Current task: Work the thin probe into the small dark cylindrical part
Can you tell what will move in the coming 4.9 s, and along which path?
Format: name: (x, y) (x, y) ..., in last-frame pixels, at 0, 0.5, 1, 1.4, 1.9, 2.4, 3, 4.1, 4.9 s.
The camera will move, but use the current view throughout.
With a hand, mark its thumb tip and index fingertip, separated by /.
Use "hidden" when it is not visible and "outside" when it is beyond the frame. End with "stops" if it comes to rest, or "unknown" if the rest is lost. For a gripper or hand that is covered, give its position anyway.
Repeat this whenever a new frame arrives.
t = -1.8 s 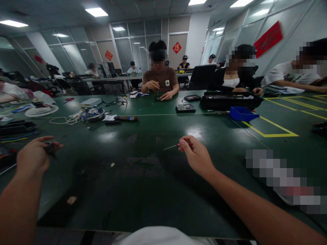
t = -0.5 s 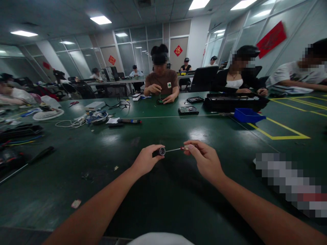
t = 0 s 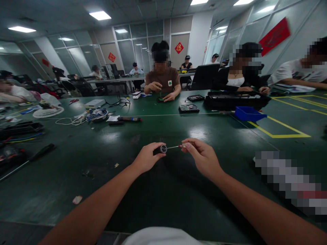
right hand: (185, 143)/(181, 143) (184, 142)/(185, 150) (186, 142)/(182, 143) (185, 143)/(183, 142) (190, 136)/(187, 141) (184, 140)/(182, 143) (179, 148)/(188, 159) (183, 144)/(182, 143) (188, 139)/(185, 142)

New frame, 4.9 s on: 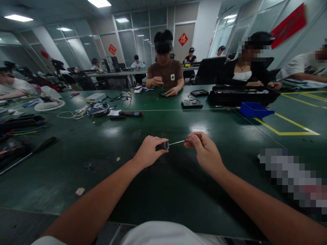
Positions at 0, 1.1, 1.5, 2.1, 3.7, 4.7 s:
dark cylindrical part with silver rim: (164, 146) (161, 142) (163, 154) (160, 144) hidden hidden
small round insert: hidden (171, 154) (171, 154) (167, 143) hidden hidden
left hand: (167, 151)/(169, 141) (165, 147)/(166, 138) (169, 157)/(171, 150) (167, 146)/(167, 143) unknown

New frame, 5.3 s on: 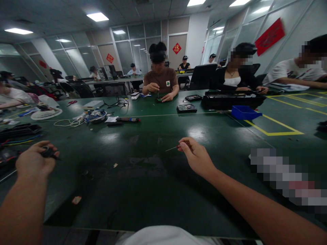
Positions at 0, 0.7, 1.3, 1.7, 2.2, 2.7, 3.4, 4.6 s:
dark cylindrical part with silver rim: (48, 152) (157, 146) (158, 149) stops
left hand: (48, 150)/(44, 144) (158, 151)/(162, 140) (160, 153)/(164, 145) stops
right hand: (181, 143)/(178, 144) (179, 145)/(178, 148) (179, 146)/(176, 143) (176, 147)/(182, 156) (181, 143)/(176, 149) (185, 137)/(182, 142) (183, 139)/(181, 141) (180, 145)/(177, 145)

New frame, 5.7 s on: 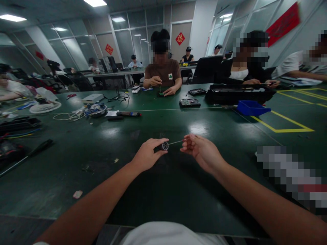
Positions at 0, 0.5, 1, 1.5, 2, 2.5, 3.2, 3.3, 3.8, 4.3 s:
dark cylindrical part with silver rim: (162, 146) (162, 146) (161, 147) (161, 147) (162, 147) (162, 147) (162, 147) (161, 147) (156, 143) (163, 155)
left hand: (165, 151)/(168, 140) (165, 151)/(167, 140) (164, 151)/(167, 140) (164, 153)/(168, 141) (165, 152)/(168, 141) (164, 152)/(167, 141) (164, 152)/(168, 142) (164, 151)/(166, 142) (161, 146)/(162, 139) (170, 156)/(169, 152)
right hand: (188, 133)/(185, 138) (188, 133)/(186, 136) (184, 140)/(182, 141) (186, 141)/(181, 141) (189, 132)/(186, 138) (192, 131)/(189, 136) (189, 137)/(187, 138) stops

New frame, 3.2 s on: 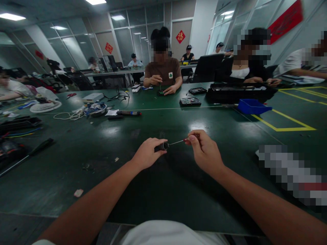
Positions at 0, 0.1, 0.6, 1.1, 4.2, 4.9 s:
dark cylindrical part with silver rim: (162, 146) (161, 145) (157, 142) (163, 154) hidden hidden
dark cylindrical part with silver rim: hidden hidden hidden hidden (47, 143) (152, 140)
left hand: (165, 151)/(168, 141) (164, 150)/(166, 141) (161, 145)/(162, 138) (170, 155)/(169, 151) (45, 141)/(40, 140) (155, 145)/(156, 134)
right hand: (190, 135)/(188, 137) (190, 135)/(188, 136) (191, 134)/(188, 135) (191, 134)/(189, 136) (186, 138)/(183, 140) (182, 141)/(180, 142)

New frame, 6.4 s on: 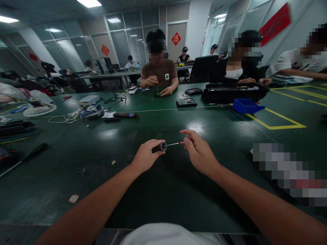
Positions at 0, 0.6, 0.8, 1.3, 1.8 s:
right hand: (185, 137)/(179, 132) (188, 131)/(184, 136) (187, 131)/(185, 137) (187, 133)/(183, 136) (184, 138)/(179, 141)

